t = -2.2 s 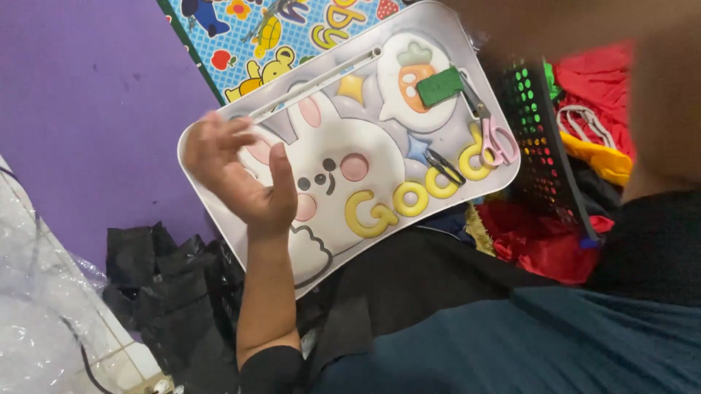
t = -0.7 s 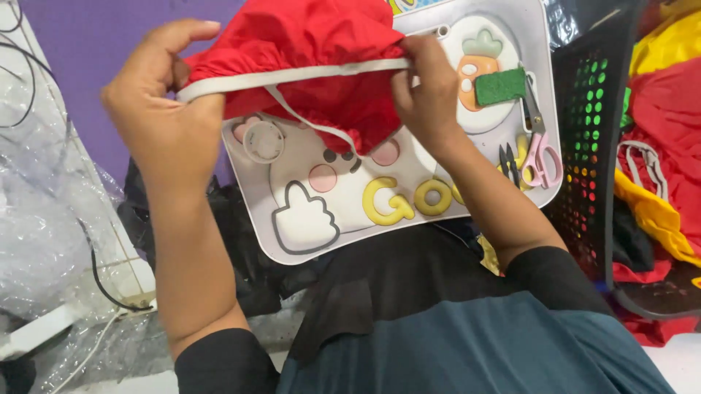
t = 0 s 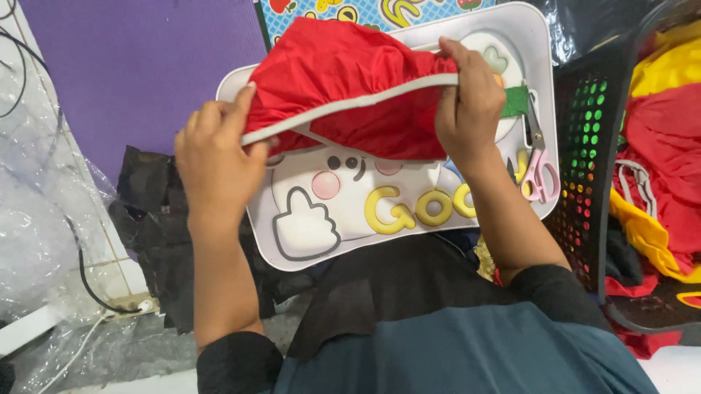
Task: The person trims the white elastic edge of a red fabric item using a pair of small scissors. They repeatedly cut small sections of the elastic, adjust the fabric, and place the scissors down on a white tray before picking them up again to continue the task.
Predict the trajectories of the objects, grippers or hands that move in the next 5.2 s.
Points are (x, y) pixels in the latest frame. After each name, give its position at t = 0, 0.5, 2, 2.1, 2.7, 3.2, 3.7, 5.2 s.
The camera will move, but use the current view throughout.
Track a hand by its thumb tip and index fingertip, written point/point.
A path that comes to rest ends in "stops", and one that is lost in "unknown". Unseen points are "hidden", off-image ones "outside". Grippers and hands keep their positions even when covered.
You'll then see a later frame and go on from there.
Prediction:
red fabric cover with white elastic edge: (345, 82) (331, 84) (342, 87) (343, 88) (343, 87) (345, 88) (352, 89) (354, 92)
left hand: (267, 147)/(251, 86) (336, 105)/(331, 95) (363, 130)/(358, 118) (364, 128)/(361, 116) (368, 126)/(366, 112) (368, 125)/(368, 111) (379, 123)/(378, 110) (400, 115)/(388, 105)
right hand: (449, 80)/(442, 41) (439, 82)/(437, 56) (376, 118)/(377, 117) (377, 117)/(378, 119) (380, 116)/(380, 119) (381, 117)/(381, 118) (395, 119)/(390, 115) (511, 188)/(521, 162)

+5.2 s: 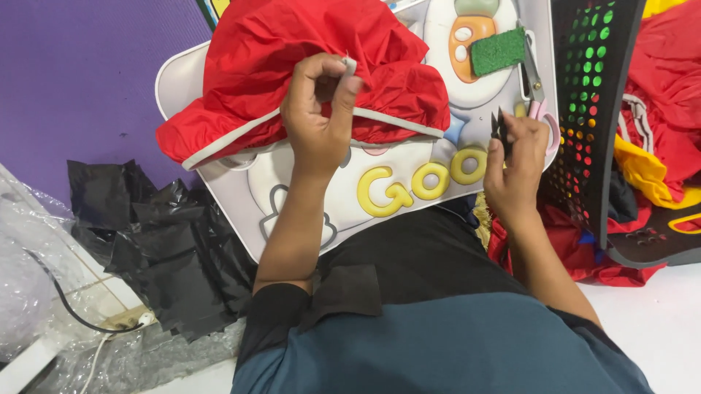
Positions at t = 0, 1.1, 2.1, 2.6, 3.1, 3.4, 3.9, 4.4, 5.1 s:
red fabric cover with white elastic edge: (301, 60) (316, 63) (320, 66) (319, 67) (319, 70) (318, 70) (317, 72) (319, 71) (324, 70)
small black thread snips: (499, 134) (408, 120) (407, 125) (410, 118) (402, 128) stops
left hand: (361, 82)/(345, 71) (381, 111)/(367, 109) (375, 108)/(374, 119) (378, 109)/(370, 107) (377, 117)/(368, 115) (372, 117)/(366, 123) (374, 117)/(367, 124) (373, 118)/(366, 127) (373, 118)/(370, 129)
right hand: (493, 143)/(502, 114) (402, 136)/(403, 106) (394, 136)/(399, 106) (404, 132)/(407, 96) (394, 139)/(402, 111) (390, 140)/(397, 114) (398, 141)/(404, 112) (391, 139)/(395, 116) (393, 138)/(396, 116)

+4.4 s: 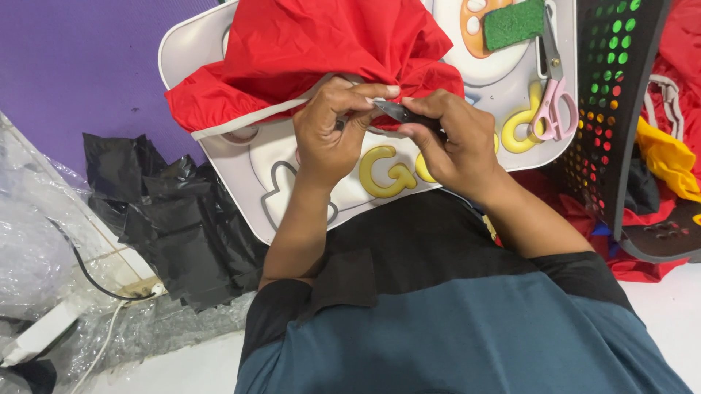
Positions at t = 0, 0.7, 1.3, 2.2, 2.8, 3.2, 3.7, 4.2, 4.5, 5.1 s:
red fabric cover with white elastic edge: (324, 50) (329, 49) (329, 50) (330, 51) (336, 46) (336, 41) (335, 52) (348, 45) (347, 49) (347, 55)
small black thread snips: (407, 115) (409, 116) (413, 116) (408, 116) (442, 104) (439, 85) (454, 94) (443, 103) (433, 102) (431, 108)
left hand: (381, 101)/(374, 111) (381, 102)/(377, 113) (381, 103)/(381, 112) (379, 100)/(383, 115) (393, 108)/(396, 117) (382, 126)/(364, 113) (384, 96)/(385, 93) (382, 92)/(379, 78) (389, 102)/(375, 83) (395, 115)/(377, 94)
right hand: (400, 124)/(404, 99) (402, 123)/(406, 99) (407, 126)/(411, 100) (404, 128)/(408, 103) (409, 117)/(440, 88) (399, 108)/(410, 78) (412, 100)/(423, 79) (431, 117)/(444, 76) (426, 116)/(439, 81) (431, 119)/(434, 90)

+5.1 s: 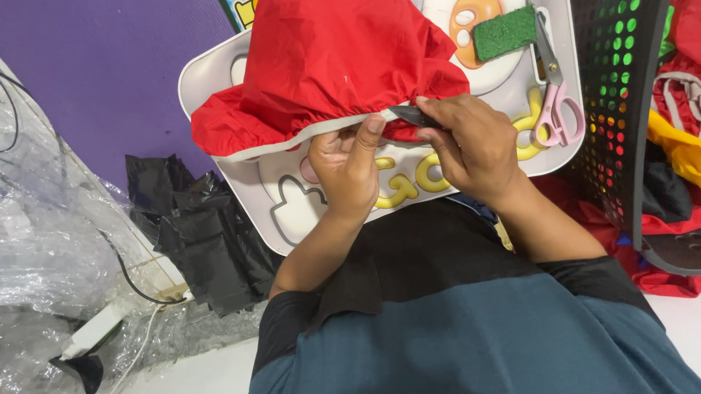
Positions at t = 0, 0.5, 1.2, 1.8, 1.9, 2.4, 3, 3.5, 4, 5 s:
red fabric cover with white elastic edge: (334, 70) (335, 74) (327, 76) (315, 73) (310, 71) (311, 67) (316, 66) (326, 62) (329, 67) (317, 82)
small black thread snips: (416, 116) (437, 119) (440, 113) (409, 121) (435, 112) (427, 107) (404, 115) (408, 117) (409, 120) (426, 151)
left hand: (384, 124)/(366, 105) (379, 124)/(358, 102) (371, 132)/(360, 105) (360, 125)/(345, 94) (361, 124)/(343, 93) (371, 120)/(336, 88) (364, 117)/(339, 83) (372, 122)/(359, 91) (373, 126)/(368, 105) (370, 148)/(344, 112)
right hand: (417, 126)/(418, 98) (430, 133)/(428, 101) (430, 129)/(436, 92) (403, 132)/(414, 97) (419, 127)/(435, 85) (414, 123)/(419, 85) (398, 130)/(400, 95) (399, 132)/(403, 99) (401, 131)/(404, 100) (383, 120)/(387, 116)

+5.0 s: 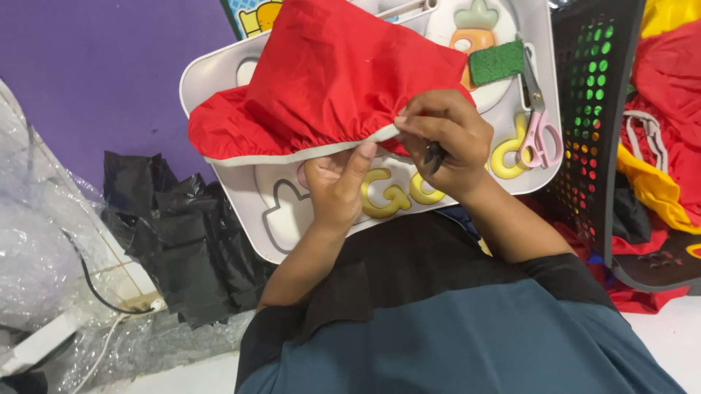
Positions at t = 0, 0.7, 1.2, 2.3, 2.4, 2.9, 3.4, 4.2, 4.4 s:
red fabric cover with white elastic edge: (334, 85) (305, 90) (304, 89) (309, 91) (310, 92) (313, 91) (316, 94) (324, 78) (321, 77)
small black thread snips: (433, 156) (434, 122) (416, 101) (383, 139) (383, 140) (384, 141) (387, 142) (440, 118) (453, 132)
left hand: (375, 153)/(354, 117) (360, 138)/(367, 131) (343, 132)/(355, 134) (354, 141)/(365, 135) (355, 141)/(367, 135) (354, 141)/(366, 138) (357, 144)/(370, 136) (368, 138)/(374, 134) (374, 137)/(378, 130)
right hand: (394, 125)/(399, 122) (393, 124)/(391, 127) (390, 123)/(398, 96) (385, 153)/(382, 122) (384, 152)/(381, 121) (392, 152)/(388, 123) (388, 154)/(385, 126) (434, 133)/(437, 104) (417, 138)/(430, 100)

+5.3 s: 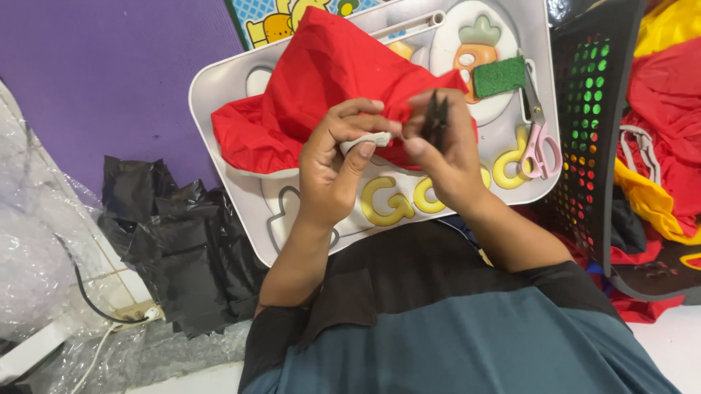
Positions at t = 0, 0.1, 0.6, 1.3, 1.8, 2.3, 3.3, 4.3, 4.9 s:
red fabric cover with white elastic edge: (326, 90) (327, 91) (336, 93) (336, 97) (338, 97) (339, 97) (360, 99) (320, 98) (319, 115)
small black thread snips: (435, 120) (445, 125) (408, 145) (427, 138) (405, 151) (405, 148) (387, 164) (414, 155) (495, 154)
left hand: (374, 144)/(378, 145) (370, 144)/(373, 145) (380, 146)/(383, 146) (379, 148)/(383, 149) (382, 149)/(384, 150) (380, 148)/(383, 151) (364, 161)/(368, 169) (361, 143)/(332, 111) (336, 94)/(315, 61)
right hand: (408, 142)/(411, 108) (427, 145)/(424, 104) (401, 154)/(406, 120) (415, 149)/(414, 119) (398, 157)/(399, 132) (400, 157)/(399, 133) (365, 170)/(365, 155) (395, 152)/(390, 128) (489, 158)/(502, 142)

